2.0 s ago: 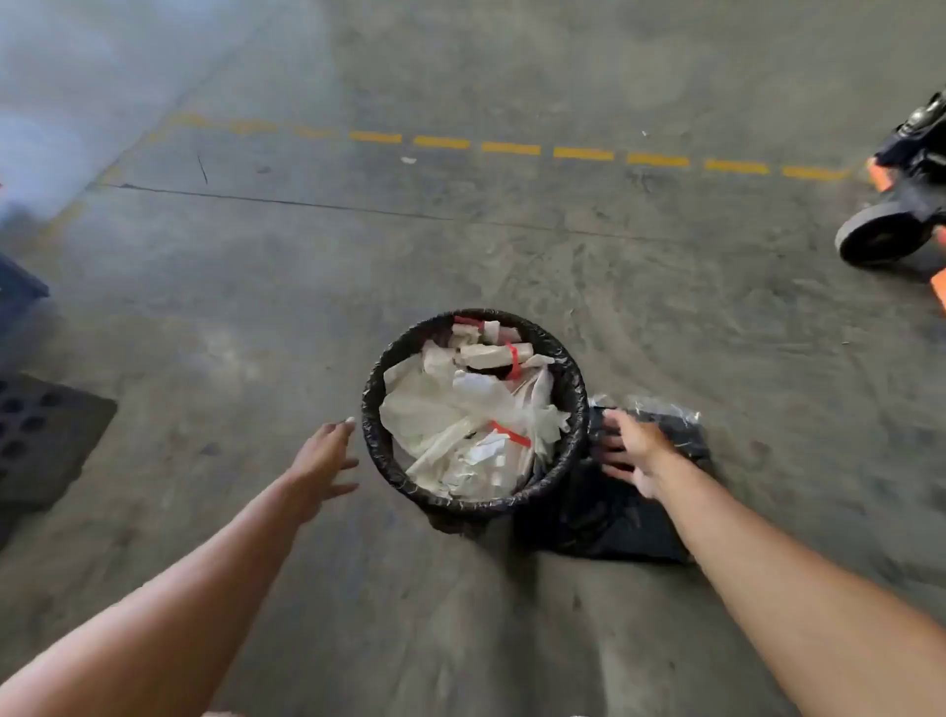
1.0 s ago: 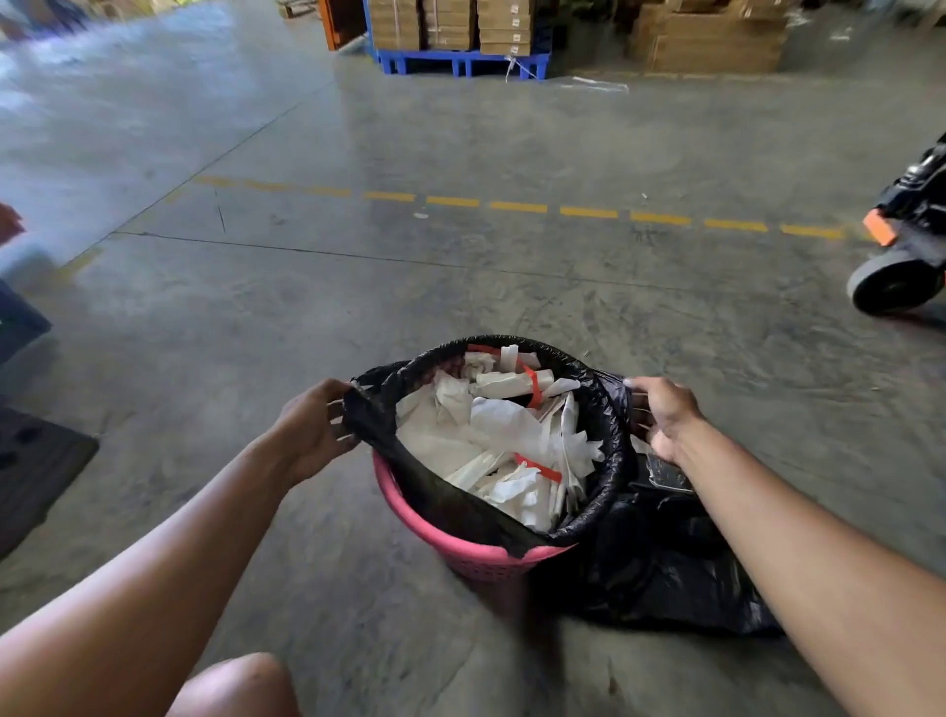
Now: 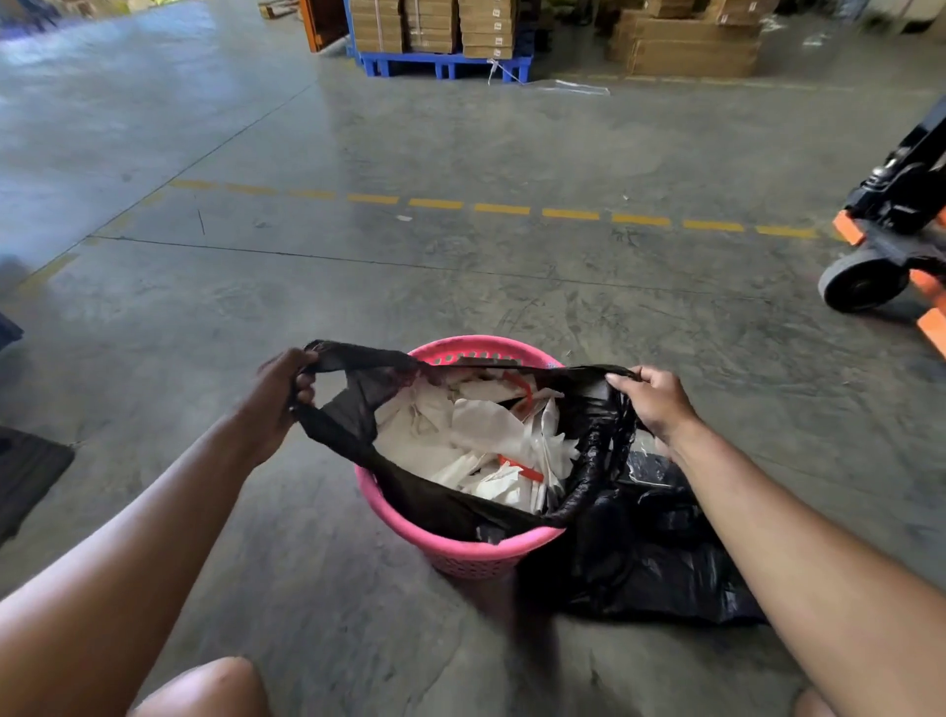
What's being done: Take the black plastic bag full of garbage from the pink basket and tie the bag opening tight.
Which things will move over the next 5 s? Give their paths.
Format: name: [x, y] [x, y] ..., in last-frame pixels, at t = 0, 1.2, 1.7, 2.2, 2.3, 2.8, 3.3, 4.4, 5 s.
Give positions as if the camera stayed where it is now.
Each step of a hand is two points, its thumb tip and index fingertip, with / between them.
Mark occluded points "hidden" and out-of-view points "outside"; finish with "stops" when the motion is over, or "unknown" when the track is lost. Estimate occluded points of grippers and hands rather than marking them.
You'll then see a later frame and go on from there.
black plastic bag full of garbage: [476, 444] [464, 450] [475, 466] [471, 466] [471, 466] [472, 468] [461, 476] [469, 479] [472, 477]
left hand: [315, 358]/[309, 363] [449, 401]/[460, 351] [487, 372]/[495, 403] [486, 357]/[511, 371] [486, 360]/[512, 376] [467, 369]/[489, 400] [492, 400]/[486, 410] [455, 440]/[452, 438] [465, 446]/[477, 437]
right hand: [601, 381]/[612, 388] [508, 350]/[507, 377] [502, 358]/[487, 341] [503, 395]/[494, 375] [503, 394]/[497, 379] [512, 391]/[507, 385] [486, 451]/[481, 449] [465, 458]/[443, 416] [487, 429]/[483, 413]

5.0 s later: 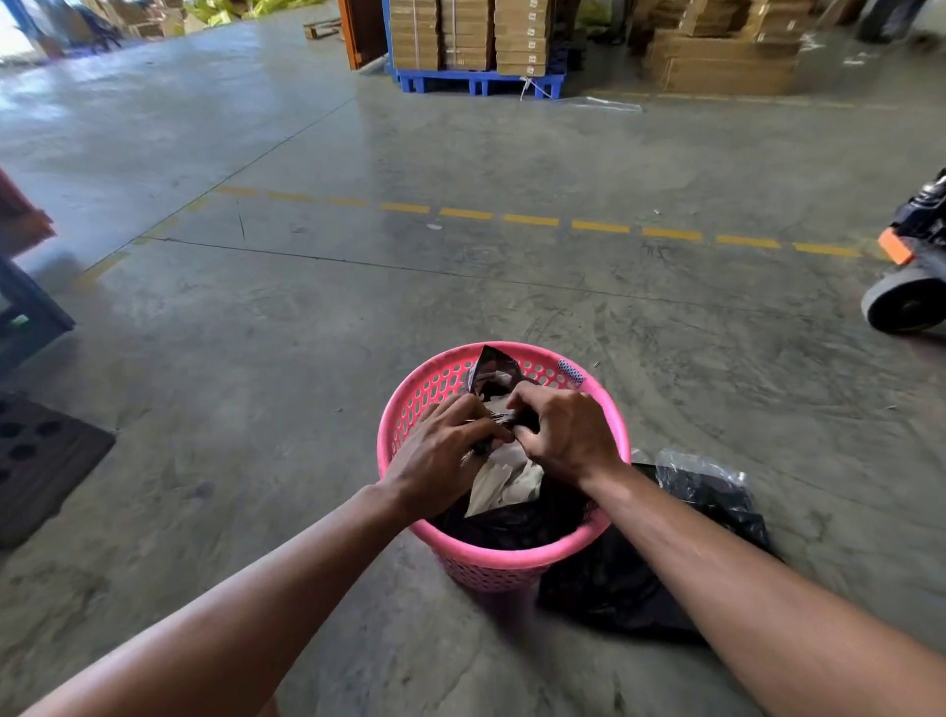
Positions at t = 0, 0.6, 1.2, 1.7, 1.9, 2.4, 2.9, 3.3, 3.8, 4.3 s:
black plastic bag full of garbage: [501, 476] [500, 473] [482, 473] [476, 471] [478, 473] [488, 478] [496, 471] stops
left hand: [496, 444]/[508, 436] [484, 430]/[496, 420] [490, 396]/[498, 397] [478, 423]/[474, 413] [481, 426]/[475, 417] [483, 433]/[462, 429] [471, 427]/[467, 419] [420, 443]/[422, 446] [495, 395]/[505, 405] [506, 414]/[518, 428]
right hand: [518, 429]/[514, 413] [502, 417]/[495, 407] [486, 457]/[481, 448] [492, 461]/[496, 431] [495, 480]/[495, 433] [476, 414]/[497, 403] [533, 427]/[529, 420] [577, 454]/[567, 452] [563, 429]/[569, 434] [532, 401]/[526, 377]

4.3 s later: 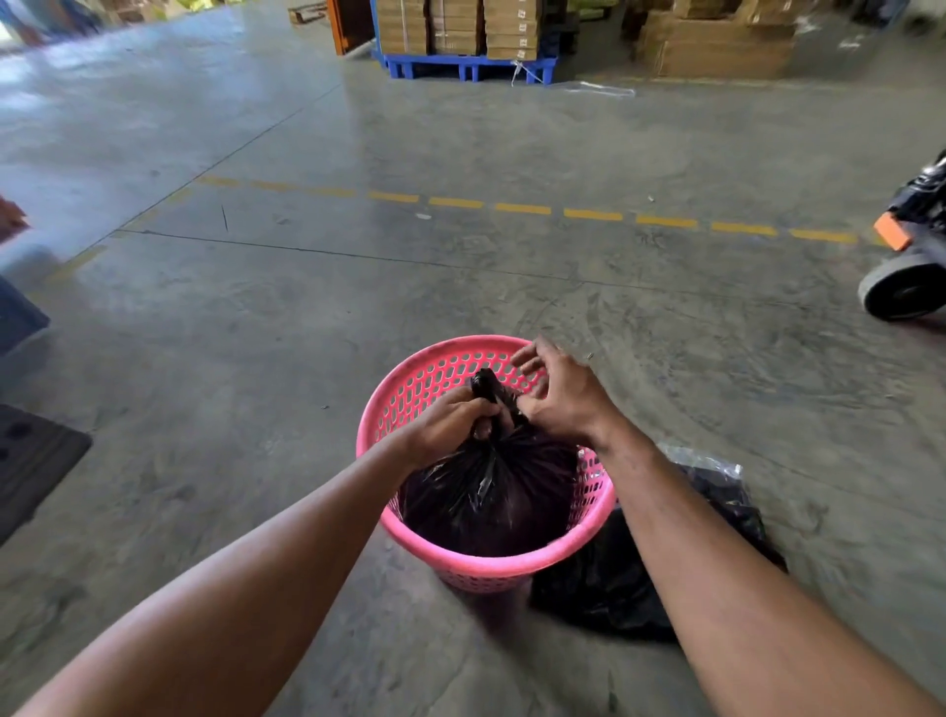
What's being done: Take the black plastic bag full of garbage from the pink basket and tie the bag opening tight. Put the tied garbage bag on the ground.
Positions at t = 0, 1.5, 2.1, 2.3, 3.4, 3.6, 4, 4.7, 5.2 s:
black plastic bag full of garbage: [488, 478] [480, 481] [498, 475] [504, 473] [113, 186] outside outside outside outside
left hand: [493, 412]/[505, 427] [472, 431]/[479, 415] [482, 456]/[489, 423] [480, 442]/[480, 435] [86, 137]/[117, 104] outside outside outside outside
right hand: [519, 399]/[513, 373] [492, 450]/[490, 441] [584, 434]/[613, 397] [613, 440]/[617, 434] [202, 385]/[340, 220] [37, 424]/[143, 271] outside/[17, 484] outside outside

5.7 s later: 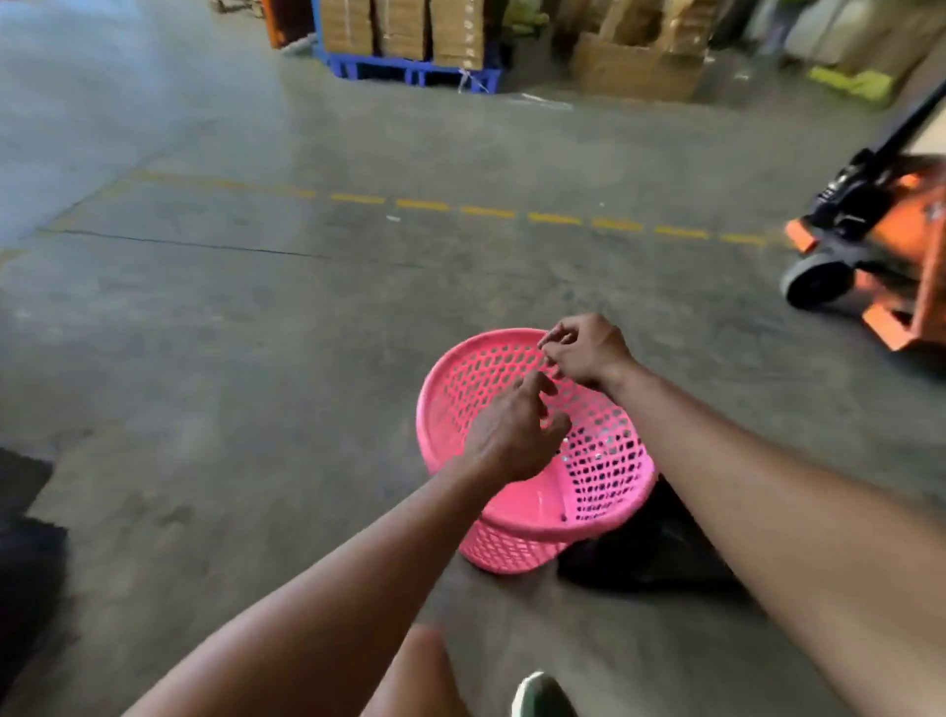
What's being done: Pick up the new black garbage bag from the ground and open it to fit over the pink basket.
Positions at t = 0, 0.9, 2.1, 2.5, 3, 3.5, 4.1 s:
new black garbage bag: [650, 544] [679, 522] [735, 378] [706, 370] [572, 418] [603, 415] [560, 467]
left hand: [569, 416]/[553, 394] [642, 501]/[622, 496] [594, 287]/[611, 291] [551, 234]/[583, 234] [503, 255]/[528, 262] [483, 289]/[478, 345] [544, 398]/[538, 419]
right hand: [546, 352]/[541, 357] [668, 551]/[667, 570] [725, 417]/[711, 416] [687, 296]/[684, 323] [566, 331]/[578, 336] [693, 399]/[694, 393] [560, 407]/[564, 414]

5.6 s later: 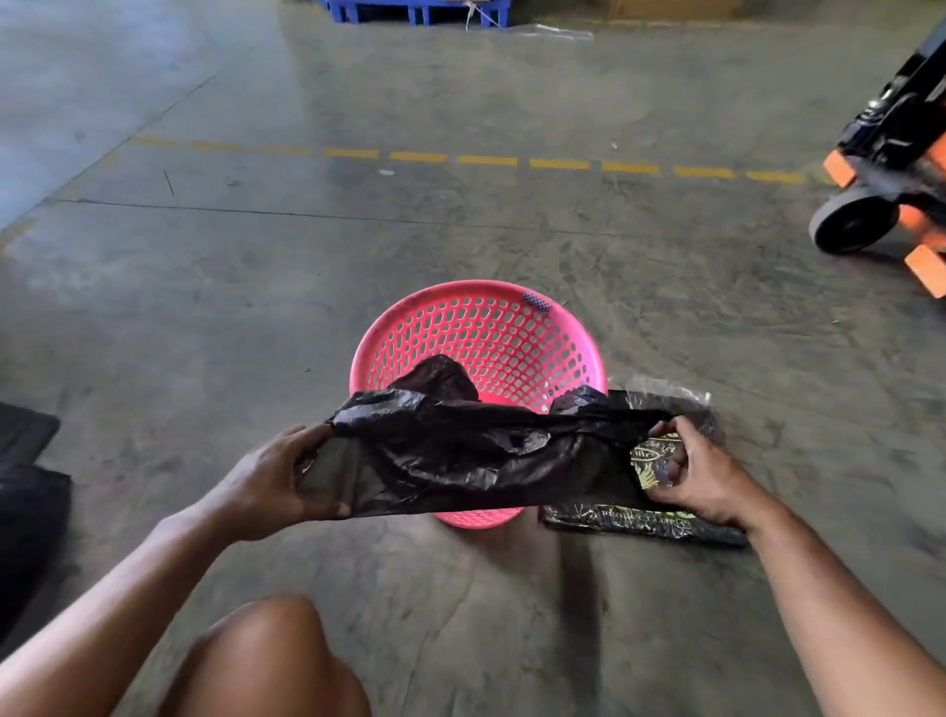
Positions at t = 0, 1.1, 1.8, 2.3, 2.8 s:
new black garbage bag: [480, 446] [479, 417] [490, 412] [482, 408] [481, 404]
left hand: [350, 512]/[348, 434] [411, 345]/[407, 337] [410, 309]/[398, 321] [358, 374]/[379, 393] [336, 366]/[347, 383]
right hand: [646, 497]/[652, 442] [552, 350]/[550, 342] [548, 319]/[549, 331] [614, 392]/[605, 400] [644, 367]/[635, 383]

